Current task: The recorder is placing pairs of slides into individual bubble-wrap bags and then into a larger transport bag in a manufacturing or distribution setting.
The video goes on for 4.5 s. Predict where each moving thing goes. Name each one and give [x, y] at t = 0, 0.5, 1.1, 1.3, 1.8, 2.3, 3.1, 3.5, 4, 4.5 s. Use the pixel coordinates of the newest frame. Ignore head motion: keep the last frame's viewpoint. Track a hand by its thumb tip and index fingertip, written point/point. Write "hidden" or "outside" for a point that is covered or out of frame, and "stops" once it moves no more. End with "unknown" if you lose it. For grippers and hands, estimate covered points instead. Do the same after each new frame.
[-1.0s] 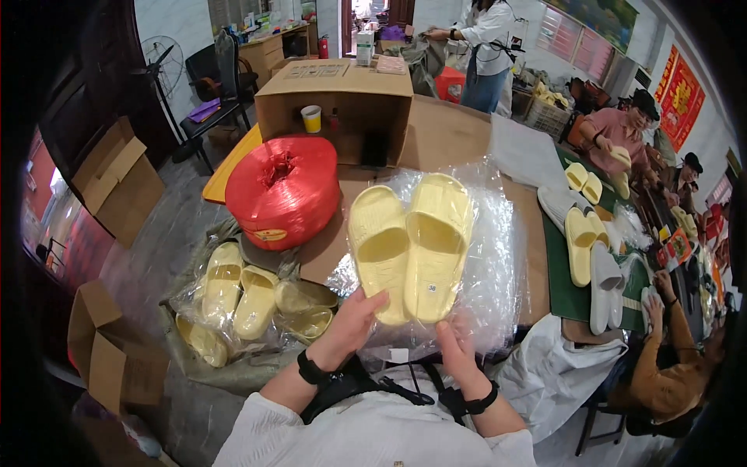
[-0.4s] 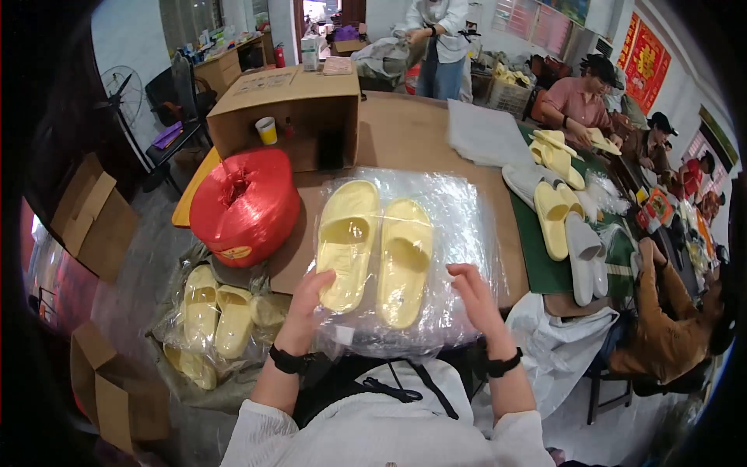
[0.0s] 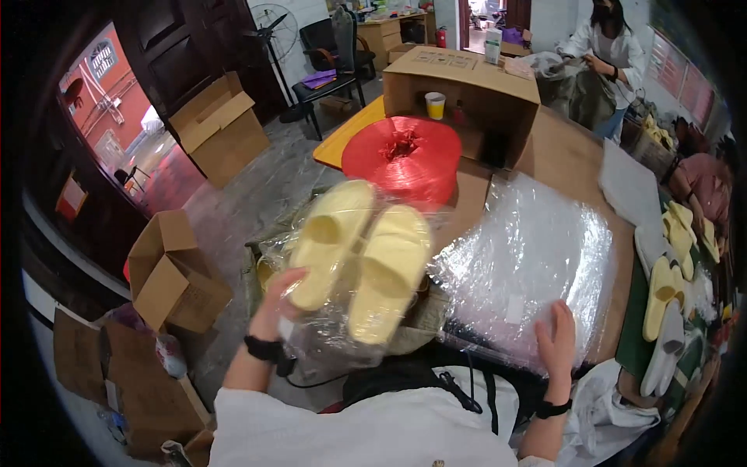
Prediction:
pair of yellow slides in clear plastic bag: [358, 260] [341, 289] [362, 289] [359, 281] [359, 293] [369, 288] stops
pair of light gray slides: [664, 347] [664, 347] [664, 347] [664, 347] [664, 347] [664, 347] [661, 342] [667, 354] [570, 278] [579, 275]
left hand: [305, 268]/[323, 267] [289, 292]/[297, 271] [371, 310]/[372, 252] [366, 338]/[390, 293] [361, 319]/[394, 286] [428, 370]/[462, 326] [491, 336]/[507, 313] [494, 338]/[514, 310] [495, 339]/[517, 307] [501, 324]/[518, 312]

